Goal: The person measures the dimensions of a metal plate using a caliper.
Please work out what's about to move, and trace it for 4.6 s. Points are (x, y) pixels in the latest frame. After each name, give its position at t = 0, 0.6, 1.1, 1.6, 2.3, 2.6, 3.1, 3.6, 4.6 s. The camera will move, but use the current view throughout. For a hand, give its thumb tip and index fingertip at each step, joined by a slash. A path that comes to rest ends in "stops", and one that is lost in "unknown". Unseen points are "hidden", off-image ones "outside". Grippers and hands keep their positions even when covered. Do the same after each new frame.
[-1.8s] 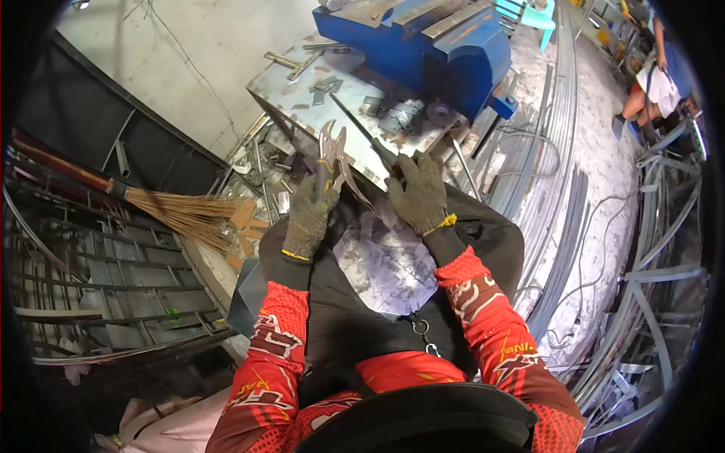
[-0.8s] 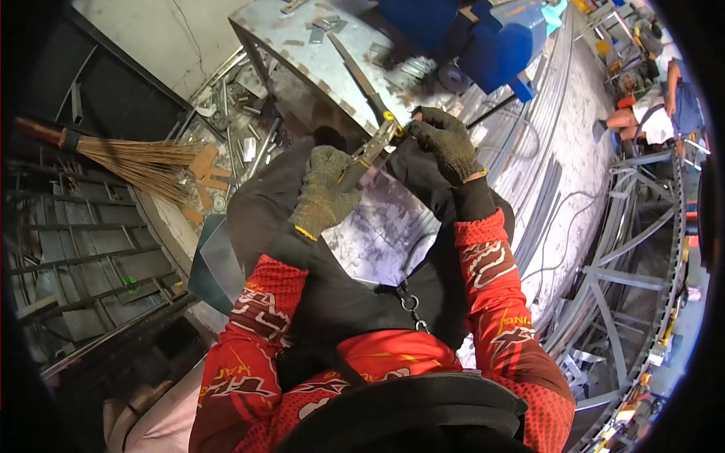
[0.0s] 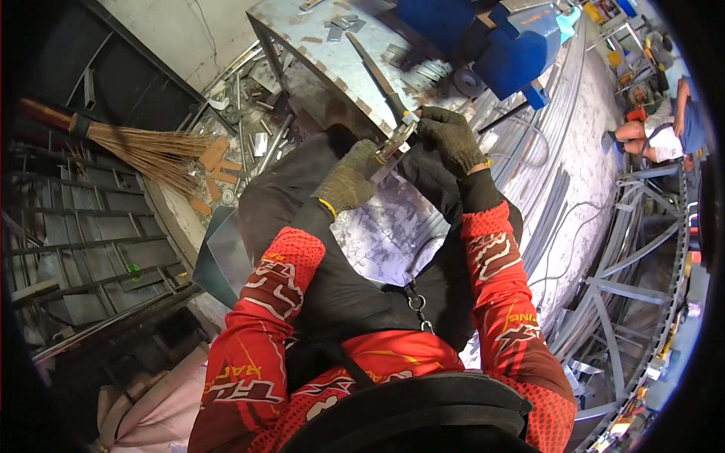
steel locking pliers: (382, 154) (390, 160) (387, 164) (389, 164) (388, 164) (389, 165) (394, 171) (439, 191) (343, 154)
small rectangular metal plate: (410, 118) (416, 118) (414, 121) (413, 123) (412, 125) (412, 125) (433, 141) (467, 174) (392, 117)
left hand: (375, 182)/(375, 147) (380, 190)/(380, 161) (383, 191)/(379, 167) (382, 193)/(382, 158) (380, 195)/(390, 153) (380, 195)/(388, 154) (392, 192)/(398, 167) (420, 217)/(426, 186) (336, 176)/(332, 152)
right hand: (420, 123)/(414, 115) (424, 121)/(417, 114) (426, 124)/(419, 117) (425, 128)/(418, 120) (422, 124)/(416, 120) (422, 123)/(415, 120) (393, 186)/(401, 173) (417, 182)/(433, 177) (407, 108)/(421, 83)

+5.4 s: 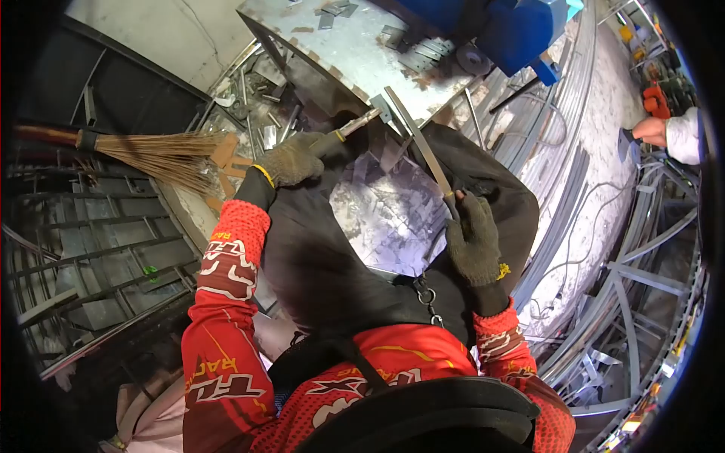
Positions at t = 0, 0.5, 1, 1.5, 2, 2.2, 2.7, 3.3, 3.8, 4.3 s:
metal file with black and yellow handle: (428, 156) (387, 111) (435, 143) (409, 135) (403, 119) (422, 121) (389, 116) (403, 133) (407, 134) (407, 138)
right hand: (453, 223)/(461, 192) (422, 163)/(419, 128) (452, 212)/(458, 187) (441, 181)/(435, 189) (433, 157)/(428, 174) (450, 171)/(440, 179) (425, 140)/(429, 162) (441, 171)/(440, 172) (443, 172)/(443, 181) (439, 181)/(437, 183)

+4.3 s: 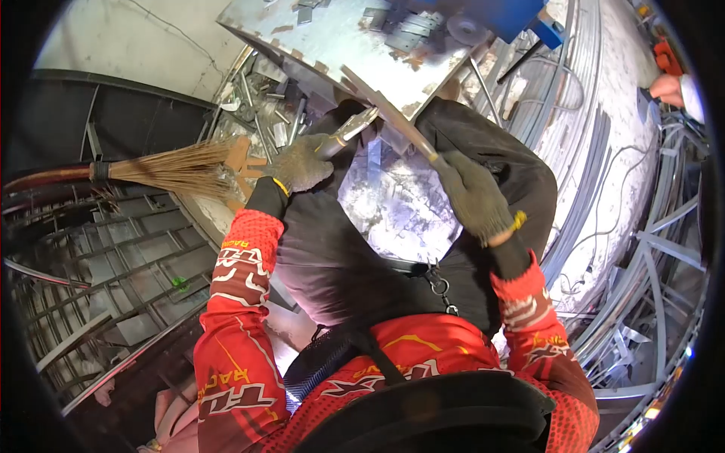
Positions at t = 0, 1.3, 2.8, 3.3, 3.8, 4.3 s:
metal file with black and yellow handle: (402, 125) (364, 83) (361, 92) (369, 85) (438, 127) (364, 95)
right hand: (439, 168)/(438, 170) (405, 120)/(407, 120) (410, 111)/(414, 116) (409, 120)/(410, 114) (465, 182)/(458, 180) (404, 123)/(405, 119)

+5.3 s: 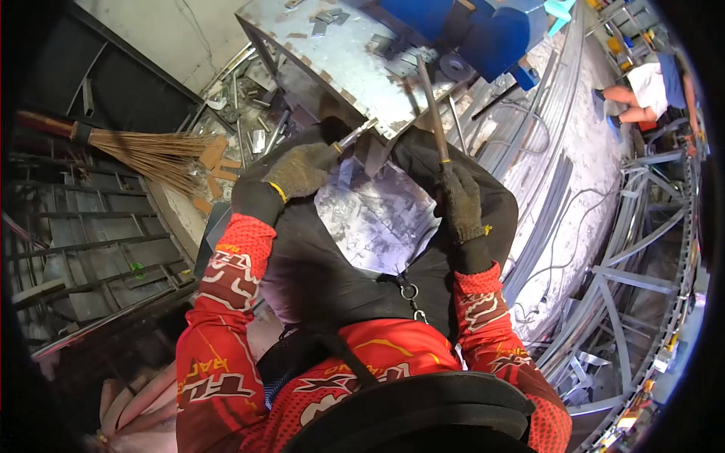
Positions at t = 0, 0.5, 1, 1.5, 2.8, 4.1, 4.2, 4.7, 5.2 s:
steel locking pliers: (339, 146) (340, 154) (368, 176) (368, 179) (367, 178) (375, 192) (376, 192) (353, 180) (335, 160)
metal file with black and yellow handle: (436, 121) (409, 144) (400, 141) (385, 125) (394, 134) (410, 156) (413, 161) (449, 122) (441, 123)
small rectangular metal plate: (376, 122) (376, 125) (377, 133) (375, 135) (377, 136) (394, 151) (394, 150) (371, 135) (386, 139)
left hand: (326, 176)/(338, 153) (340, 181)/(333, 163) (383, 200)/(376, 196) (379, 207)/(376, 200) (377, 205)/(371, 209) (375, 223)/(371, 219) (375, 218)/(371, 217) (370, 214)/(368, 207) (331, 178)/(326, 150)
right hand: (446, 171)/(436, 175) (428, 197)/(421, 198) (415, 187)/(409, 191) (401, 171)/(403, 177) (414, 169)/(412, 186) (426, 201)/(425, 214) (429, 201)/(428, 216) (454, 167)/(443, 179) (448, 171)/(437, 178)

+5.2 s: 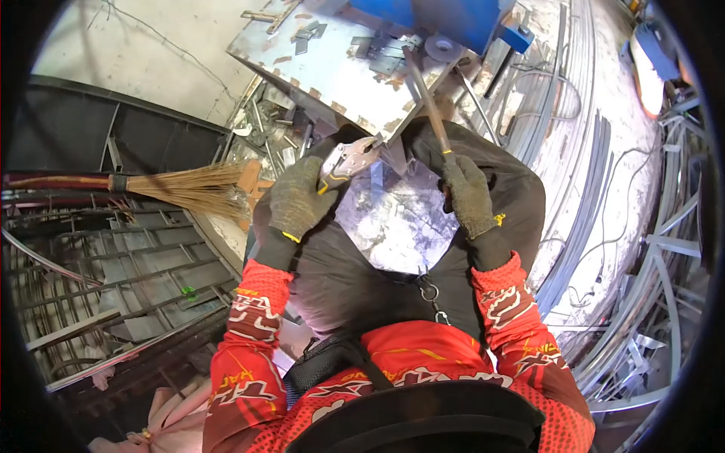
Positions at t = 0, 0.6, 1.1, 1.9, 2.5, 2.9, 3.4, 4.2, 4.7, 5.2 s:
steel locking pliers: (333, 172) (323, 165) (298, 138) (325, 110) (333, 110) (334, 108) (330, 113) (327, 112) (330, 115) (324, 128)
metal file with black and yellow handle: (432, 111) (382, 93) (403, 79) (413, 155) (395, 157) (374, 123) (370, 110) (398, 151) (393, 149) (393, 163)
left hand: (333, 190)/(322, 164) (315, 182)/(312, 155) (284, 122)/(251, 114) (302, 84)/(291, 88) (300, 88)/(295, 85) (334, 89)/(311, 92) (311, 90)/(309, 90) (306, 84)/(288, 83) (301, 84)/(283, 85) (291, 104)/(305, 106)
right hand: (448, 161)/(442, 170) (377, 154)/(388, 154) (371, 161)/(390, 154) (426, 214)/(434, 202) (413, 209)/(419, 200) (398, 165)/(408, 165) (398, 158)/(405, 154) (415, 195)/(417, 205) (410, 202)/(414, 189) (413, 215)/(419, 207)

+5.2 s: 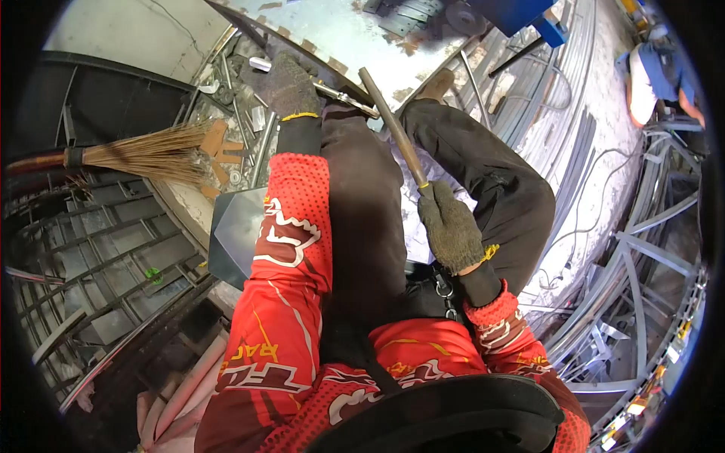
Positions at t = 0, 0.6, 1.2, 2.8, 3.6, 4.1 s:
metal file with black and yellow handle: (400, 137) (396, 119) (384, 88) (379, 80) (401, 121) (392, 117)
left hand: (279, 57)/(295, 60) (285, 45)/(272, 48) (291, 48)/(258, 43) (286, 56)/(261, 49) (288, 56)/(265, 49) (278, 58)/(259, 53)
right hand: (420, 198)/(425, 190) (417, 178)/(422, 173) (408, 155)/(413, 151) (400, 141)/(404, 136) (422, 175)/(425, 172) (415, 172)/(418, 170)

